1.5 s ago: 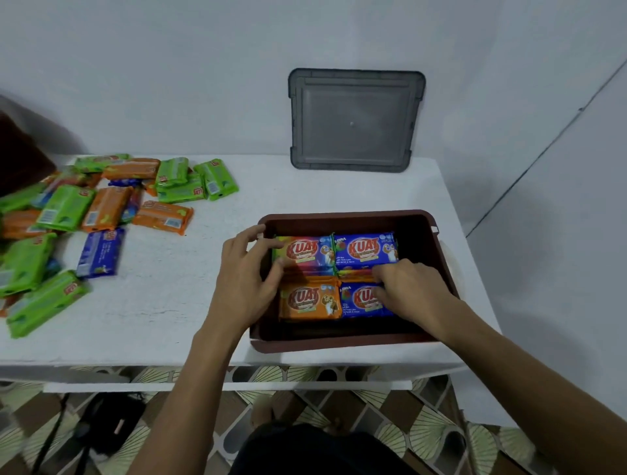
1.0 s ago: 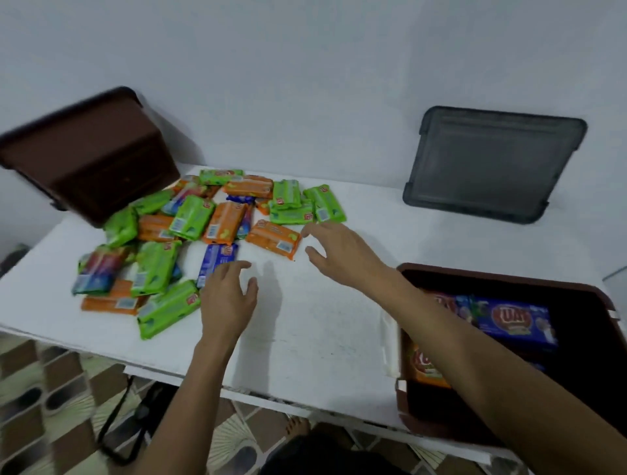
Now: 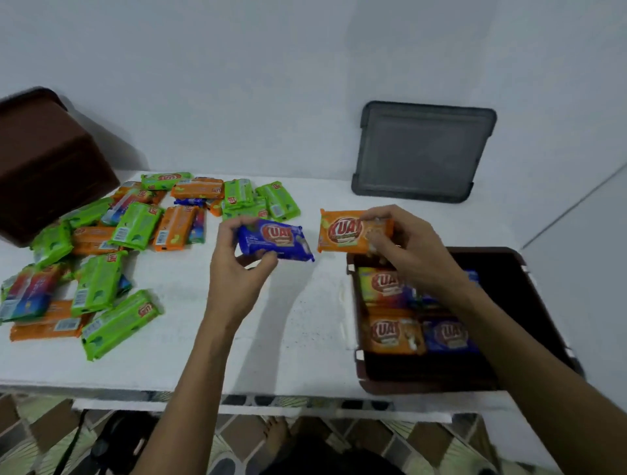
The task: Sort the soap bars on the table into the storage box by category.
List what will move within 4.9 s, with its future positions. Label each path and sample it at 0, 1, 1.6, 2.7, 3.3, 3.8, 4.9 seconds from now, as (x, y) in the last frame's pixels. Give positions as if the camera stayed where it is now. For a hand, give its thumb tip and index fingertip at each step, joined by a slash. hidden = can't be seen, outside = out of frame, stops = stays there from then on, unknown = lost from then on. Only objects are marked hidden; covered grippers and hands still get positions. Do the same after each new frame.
blue soap bar: (276, 240) (377, 274) (460, 325) (451, 339) stops
orange soap bar: (353, 231) (395, 334) stops
green soap bar: (278, 200) (278, 200) (278, 200) (278, 200) (286, 181) (380, 200) (395, 331)
green soap bar: (239, 192) (239, 192) (239, 192) (239, 192) (246, 189) (285, 200) (374, 275)
left hand: (274, 255)/(257, 221) (377, 293)/(368, 252) (386, 290)/(384, 273) (241, 195)/(234, 190) (259, 201)/(235, 181) (292, 207)/(277, 169) (369, 289)/(373, 239)
right hand: (371, 230)/(363, 221) (441, 287)/(436, 279) (492, 330)/(483, 319) (287, 214)/(279, 202) (297, 191)/(290, 189) (397, 195)/(389, 190) (450, 285)/(454, 276)

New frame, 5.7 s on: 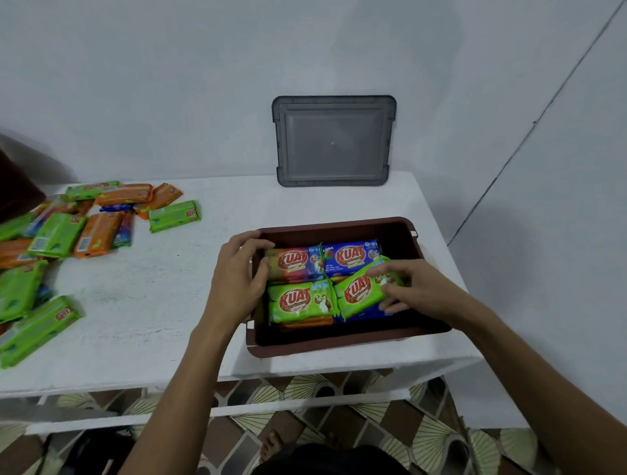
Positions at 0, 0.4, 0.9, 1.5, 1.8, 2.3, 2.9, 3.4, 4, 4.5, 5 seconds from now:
green soap bar: (174, 215) (174, 215) (174, 215) (159, 216) (186, 208) (283, 246) (300, 293) stops
green soap bar: (37, 330) (37, 330) (37, 330) (67, 311) (70, 274) (208, 235) (267, 247) (335, 252) (358, 290) stops
left hand: (264, 258)/(270, 246) (265, 261)/(271, 253) (132, 314)/(137, 296) (71, 319)/(74, 284) (71, 279)/(68, 245) (195, 259)/(181, 224) (251, 265)/(241, 232) (306, 273)/(308, 236) (287, 280)/(285, 260) (301, 202)/(298, 189) (293, 132)/(276, 135)
right hand: (382, 285)/(368, 277) (369, 298)/(361, 273) (185, 219)/(178, 199) (162, 229)/(138, 204) (179, 214)/(171, 197) (302, 253)/(284, 226) (317, 303)/(301, 275) (358, 251)/(348, 238) (380, 282)/(372, 270) (373, 174)/(377, 155) (390, 117)/(397, 126)

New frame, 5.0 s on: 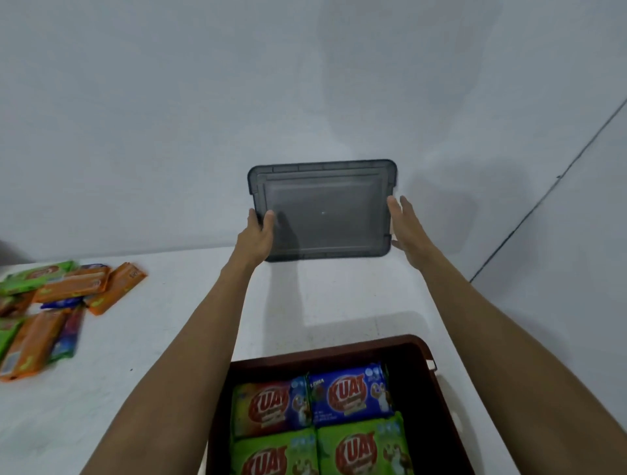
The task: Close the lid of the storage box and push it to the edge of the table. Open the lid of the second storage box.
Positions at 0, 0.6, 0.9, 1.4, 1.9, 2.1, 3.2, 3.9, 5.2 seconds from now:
brown storage box: (338, 411) (338, 411) (338, 411) (338, 411) (338, 411) (338, 411) (341, 417) (341, 284) (340, 291)
gray box lid: (323, 211) (324, 216) (339, 306) (332, 390) (332, 399) (333, 397) (333, 333) (336, 231) (346, 216)
left hand: (272, 210)/(253, 208) (205, 236)/(234, 230) (224, 344)/(225, 325) (212, 441)/(208, 405) (218, 466)/(213, 443) (216, 469)/(200, 431) (267, 367)/(235, 331) (292, 229)/(267, 214) outside
right hand: (390, 193)/(399, 194) (449, 219)/(410, 222) (461, 296)/(433, 303) (440, 428)/(413, 394) (450, 440)/(435, 395) (451, 440)/(457, 397) (426, 363)/(434, 322) (398, 228)/(407, 205) (150, 234)/(173, 217)

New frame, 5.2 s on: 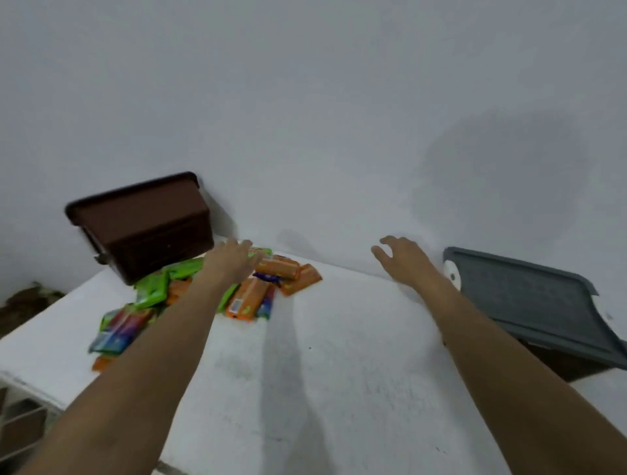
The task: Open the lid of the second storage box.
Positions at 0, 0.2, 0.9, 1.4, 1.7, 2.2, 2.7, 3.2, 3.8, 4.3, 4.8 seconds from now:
brown storage box: (145, 227) (145, 227) (155, 224) (151, 222) (168, 248) (264, 339) outside (401, 455) stops
gray box lid: hidden hidden (130, 188) (137, 188) (160, 206) (264, 277) (398, 411) (411, 443) (430, 423) (469, 327) (460, 311)
left hand: (259, 252)/(247, 245) (188, 224)/(177, 217) (77, 200)/(68, 206) (55, 192)/(81, 210) (78, 231)/(81, 212) (187, 270)/(172, 247) (320, 367)/(309, 337) (306, 387)/(311, 371) (331, 377)/(327, 357) (355, 295)/(367, 279) (393, 301)/(398, 280)
right hand: (374, 248)/(383, 242) (295, 219)/(305, 214) (167, 163)/(184, 166) (179, 158)/(187, 176) (197, 177)/(200, 182) (314, 258)/(321, 236) (508, 420)/(497, 386) outside/(542, 437) (592, 472)/(574, 465) outside (553, 355)/(552, 330)

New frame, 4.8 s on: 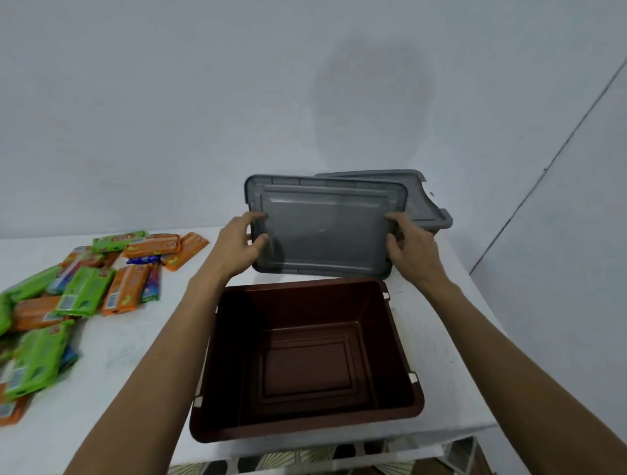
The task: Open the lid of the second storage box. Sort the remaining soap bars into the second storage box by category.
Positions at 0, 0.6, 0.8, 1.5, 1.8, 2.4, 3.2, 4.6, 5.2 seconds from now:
brown storage box: (306, 357) (306, 357) (307, 349) (323, 361) stops
gray box lid: (326, 225) (332, 237) stops
orange soap bar: (152, 246) (152, 246) (152, 246) (152, 246) (152, 246) (156, 233) (279, 311) (269, 353) (269, 353)
orange soap bar: (125, 288) (125, 288) (125, 288) (125, 288) (134, 282) (139, 271) (220, 279) (309, 322) (320, 342)
left hand: (265, 236)/(265, 215) (242, 282)/(239, 264) (237, 312)/(229, 282) (155, 298)/(148, 286) (128, 277)/(117, 271) (139, 275)/(124, 245) (199, 302)/(198, 267) (242, 322)/(251, 291) (228, 322)/(238, 305)
right hand: (391, 234)/(388, 215) (379, 266)/(381, 249) (360, 302)/(366, 273) (237, 259)/(239, 237) (172, 249)/(162, 234) (153, 252)/(145, 204) (293, 319)/(279, 300) (328, 324)/(318, 311) (330, 340)/(325, 319)

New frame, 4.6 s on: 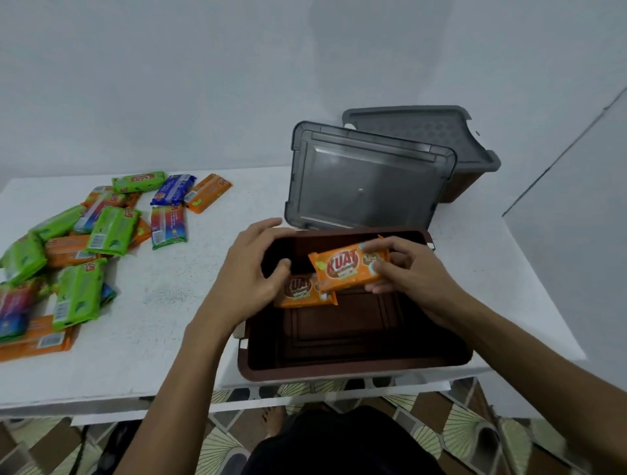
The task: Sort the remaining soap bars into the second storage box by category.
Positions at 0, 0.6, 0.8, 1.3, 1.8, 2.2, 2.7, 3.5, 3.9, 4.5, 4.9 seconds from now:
orange soap bar: (350, 264) (354, 286) (351, 287) (355, 288) (355, 288) (355, 288) (355, 288) (355, 288) (355, 288) hidden hidden
orange soap bar: (208, 193) (208, 193) (208, 193) (208, 193) (205, 198) (239, 175) (317, 235) (302, 286) stops
rainbow soap bar: (168, 225) (168, 225) (168, 225) (168, 225) (173, 214) (171, 202) (246, 213) (265, 227) (352, 255) (352, 283) (329, 273)
left hand: (287, 260)/(293, 230) (268, 261)/(277, 245) (265, 256)/(274, 242) (175, 220)/(159, 215) (186, 222)/(157, 205) (184, 208)/(151, 172) (253, 230)/(230, 193) (269, 242)/(246, 203) (303, 260)/(294, 221) (271, 255)/(273, 238) (195, 239)/(197, 227)
right hand: (373, 265)/(363, 252) (368, 283)/(361, 263) (356, 277)/(353, 260) (201, 194)/(205, 177) (197, 209)/(198, 180) (252, 163)/(239, 153) (346, 226)/(319, 220) (319, 256)/(316, 248) (374, 251)/(366, 242) (359, 283)/(365, 261) (229, 192)/(231, 186)

